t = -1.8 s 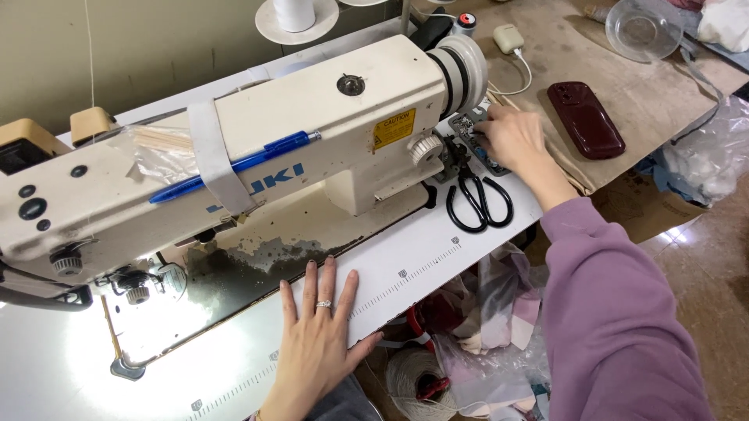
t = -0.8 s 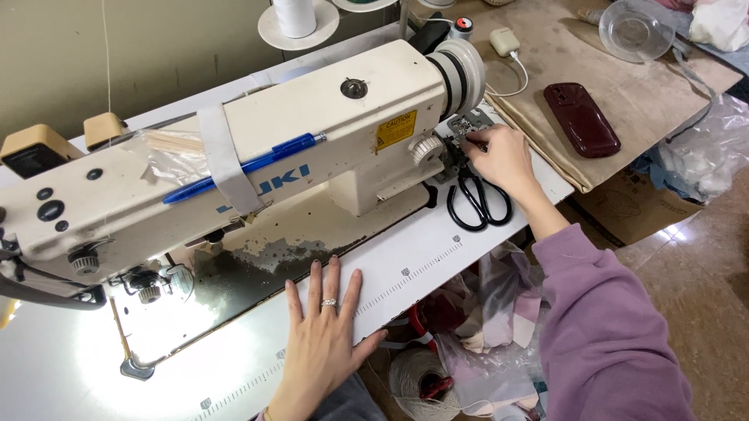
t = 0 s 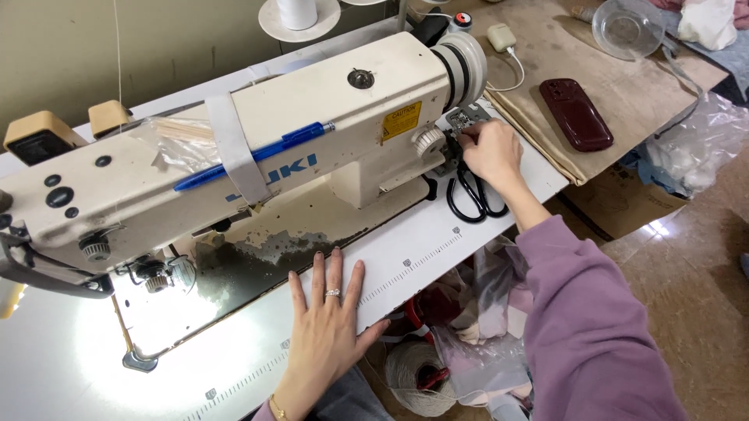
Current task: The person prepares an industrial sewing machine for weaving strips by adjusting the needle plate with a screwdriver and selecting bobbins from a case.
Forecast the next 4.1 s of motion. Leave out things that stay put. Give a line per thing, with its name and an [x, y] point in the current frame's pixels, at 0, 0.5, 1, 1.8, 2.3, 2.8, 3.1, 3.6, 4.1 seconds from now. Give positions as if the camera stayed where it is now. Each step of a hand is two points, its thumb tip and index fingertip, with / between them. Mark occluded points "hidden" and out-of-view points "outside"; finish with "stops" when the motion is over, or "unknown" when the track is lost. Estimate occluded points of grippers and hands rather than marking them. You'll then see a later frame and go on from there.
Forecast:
small metal thread snips: hidden hidden hidden [508, 104] [646, 284] [577, 202] [550, 210] [504, 224] hidden
small metal bobbin: hidden hidden hidden hidden hidden hidden [493, 141] [471, 198] [453, 196]
left hand: [391, 322]/[361, 260] [389, 323]/[359, 261] [389, 322]/[359, 261] [390, 323]/[360, 260] [390, 324]/[362, 262] [476, 284]/[469, 245] [480, 223]/[484, 224] [467, 201]/[465, 185] [455, 200]/[447, 186]
right hand: [466, 140]/[465, 134] [463, 137]/[463, 133] [462, 135]/[465, 132] [484, 119]/[488, 113] [607, 288]/[607, 295] [547, 195]/[555, 194] [489, 142]/[494, 135] [472, 201]/[487, 206] [433, 82]/[438, 86]

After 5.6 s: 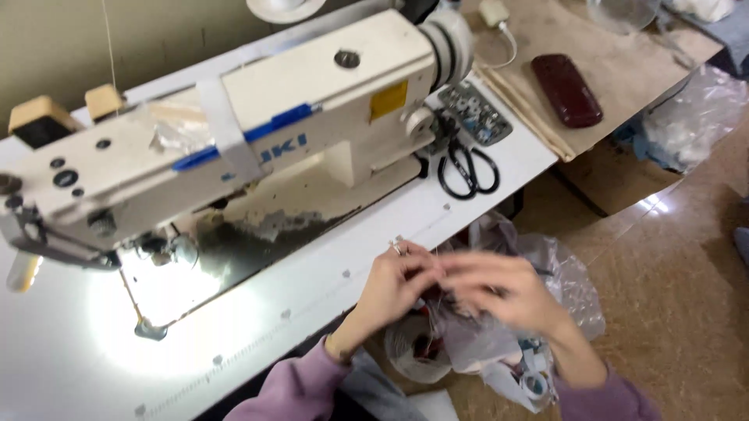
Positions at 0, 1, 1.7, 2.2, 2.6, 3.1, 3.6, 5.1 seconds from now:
small metal thread snips: hidden [486, 340] [493, 302] [502, 267] [509, 244] [493, 198] [481, 172] [522, 111]
small metal bobbin: hidden [430, 315] [441, 297] [482, 243] hidden hidden hidden hidden
left hand: [440, 269]/[441, 268] [432, 338]/[432, 307] [443, 300]/[442, 286] [471, 255]/[481, 250] [479, 223]/[490, 219] [470, 185]/[479, 179] [457, 163]/[466, 156] outside
right hand: [452, 297]/[435, 286] [446, 320]/[444, 310] [456, 288]/[449, 296] [479, 248]/[475, 253] [484, 227]/[485, 227] [471, 190]/[471, 191] [465, 165]/[462, 165] [483, 117]/[480, 110]

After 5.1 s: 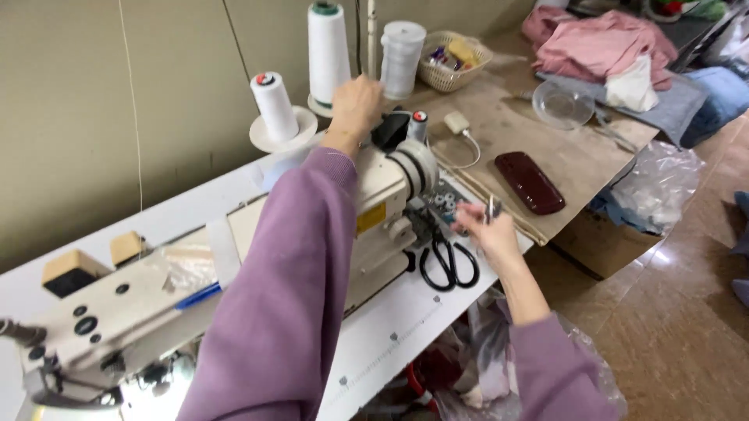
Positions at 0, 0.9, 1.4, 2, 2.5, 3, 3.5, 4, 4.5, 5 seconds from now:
small metal thread snips: [490, 210] [452, 201] [442, 203] [387, 261] stops
left hand: [371, 98]/[374, 101] [350, 409]/[383, 379] outside/[306, 387] [293, 412]/[299, 395] outside/[307, 397] outside/[309, 391] outside/[312, 386] outside/[316, 386] outside outside
right hand: [458, 217]/[455, 210] [427, 207]/[426, 199] [420, 222]/[423, 199] [416, 307]/[421, 294] [431, 420]/[429, 418] [421, 389]/[419, 372] [444, 420]/[451, 408] outside outside outside

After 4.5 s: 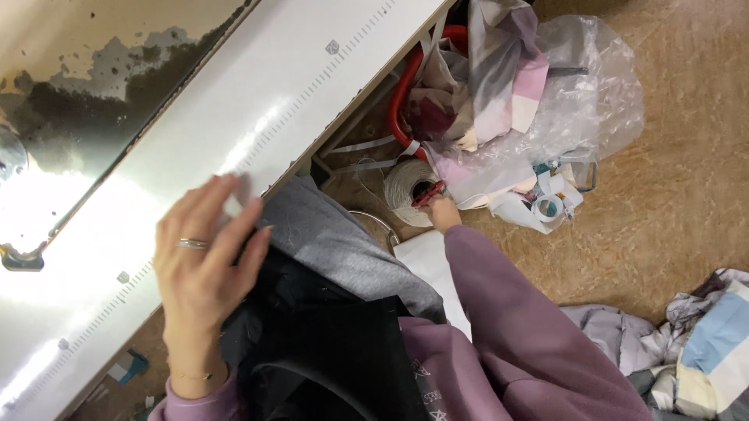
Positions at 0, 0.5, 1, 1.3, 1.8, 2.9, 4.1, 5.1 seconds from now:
thin white cord: [428, 207] [421, 220] [323, 239] [200, 143] [197, 85] [214, 103] [228, 339] [55, 379]
long white fabric strip: hidden hidden hidden hidden hidden [127, 8] [172, 256] [19, 291]
left hand: [263, 221]/[255, 202] [362, 266]/[366, 263] [133, 137]/[112, 99] outside outside [151, 68]/[149, 50] [65, 271]/[18, 235] [20, 386]/outside
right hand: [423, 208]/[425, 208] [425, 229]/[421, 231] [315, 236]/[316, 229] [203, 133]/[206, 132] [204, 92]/[200, 85] [214, 119]/[209, 121] [240, 361]/[233, 362] [63, 390]/[76, 392]

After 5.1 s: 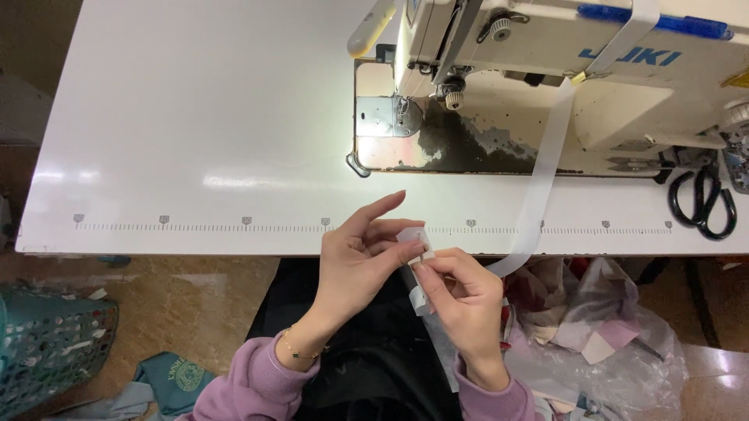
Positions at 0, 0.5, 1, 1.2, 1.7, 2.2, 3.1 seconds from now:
left hand: [417, 246]/[403, 197] [424, 258]/[410, 199] [412, 246]/[409, 186] [398, 241]/[401, 180] [387, 232]/[403, 186] [379, 231]/[409, 194] [398, 246]/[410, 181]
right hand: [420, 266]/[416, 272] [419, 270]/[418, 270] [426, 269]/[425, 257] [431, 271]/[434, 261] [437, 269]/[442, 266] [433, 270]/[437, 258] [433, 282]/[451, 277]

